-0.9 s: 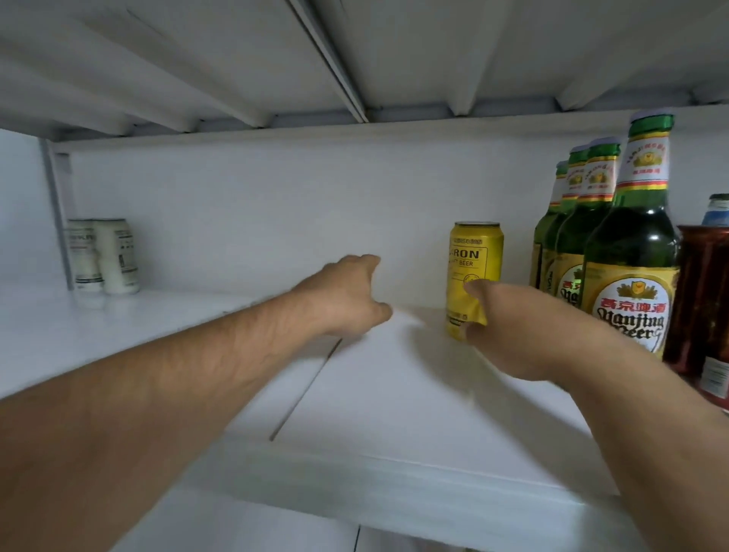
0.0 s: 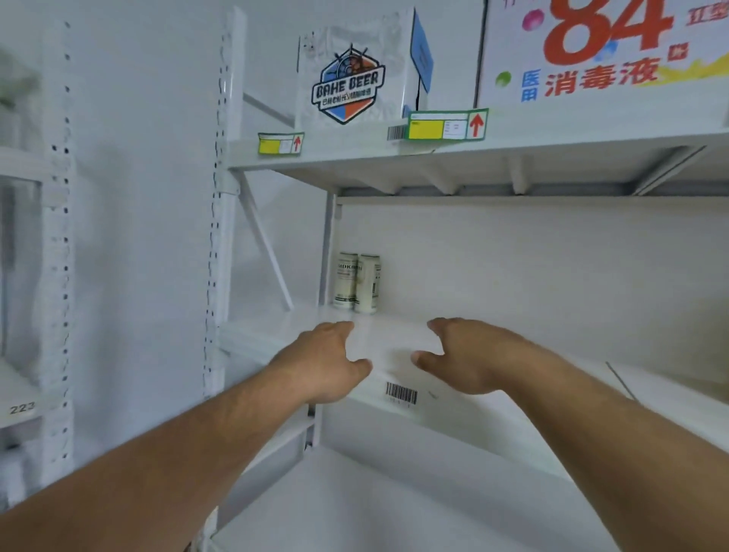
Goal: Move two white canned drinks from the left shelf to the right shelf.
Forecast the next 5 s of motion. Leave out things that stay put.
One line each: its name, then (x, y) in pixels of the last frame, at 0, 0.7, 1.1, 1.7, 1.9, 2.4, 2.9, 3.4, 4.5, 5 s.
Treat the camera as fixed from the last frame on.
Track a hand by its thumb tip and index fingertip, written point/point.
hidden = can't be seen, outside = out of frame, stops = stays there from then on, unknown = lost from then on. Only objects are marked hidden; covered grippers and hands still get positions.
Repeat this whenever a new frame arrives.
white Sidkron beer can: (345, 280) (345, 280) (345, 280) (345, 280) (345, 280) (345, 280) (344, 281) (354, 274) (545, 318) (607, 317)
white Sidkron beer can: (368, 283) (368, 283) (368, 283) (368, 283) (368, 283) (368, 283) (366, 284) (386, 269) (684, 310) (722, 322)
left hand: (372, 356)/(351, 313) (348, 320)/(330, 289) (360, 311)/(344, 283) (338, 287)/(331, 267) (333, 278)/(327, 265) (345, 278)/(338, 272) (352, 287)/(348, 281) (360, 280)/(361, 273) (567, 332)/(557, 312) (631, 332)/(614, 310)
right hand: (411, 349)/(431, 322) (377, 320)/(393, 305) (396, 327)/(411, 310) (371, 297)/(393, 285) (360, 286)/(384, 275) (357, 275)/(375, 276) (352, 281)/(361, 279) (371, 262)/(379, 262) (646, 289)/(677, 288) (689, 303)/(716, 302)

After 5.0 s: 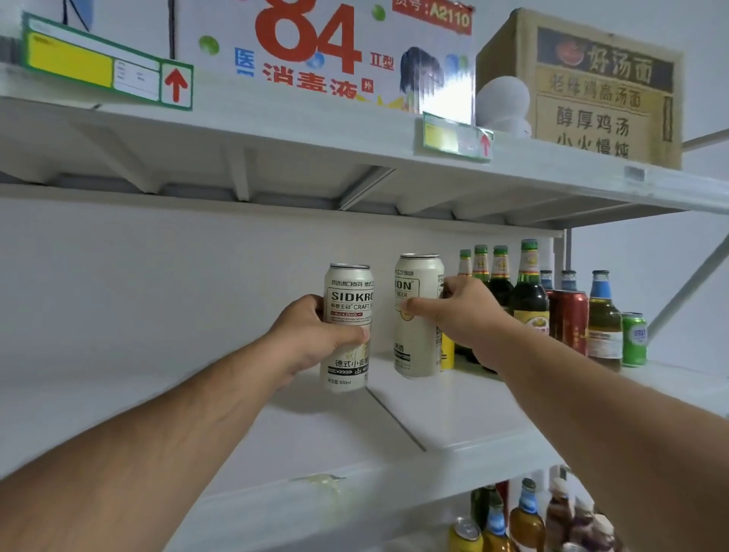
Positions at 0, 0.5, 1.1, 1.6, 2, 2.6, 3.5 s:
white Sidkron beer can: (347, 327) (344, 325) (351, 316) (338, 323) (341, 326) (391, 328) (390, 331)
white Sidkron beer can: (418, 314) (398, 312) (384, 314) (383, 323) (388, 323) hidden hidden
left hand: (367, 338)/(351, 318) (362, 332)/(345, 316) (367, 322)/(355, 310) (355, 328)/(343, 317) (359, 334)/(347, 321) (409, 338)/(395, 324) (410, 343)/(387, 338)
right hand: (401, 304)/(413, 300) (384, 302)/(395, 299) (372, 308)/(380, 303) (372, 316)/(379, 313) (395, 330)/(392, 327) (429, 360)/(423, 351) (426, 363)/(407, 342)

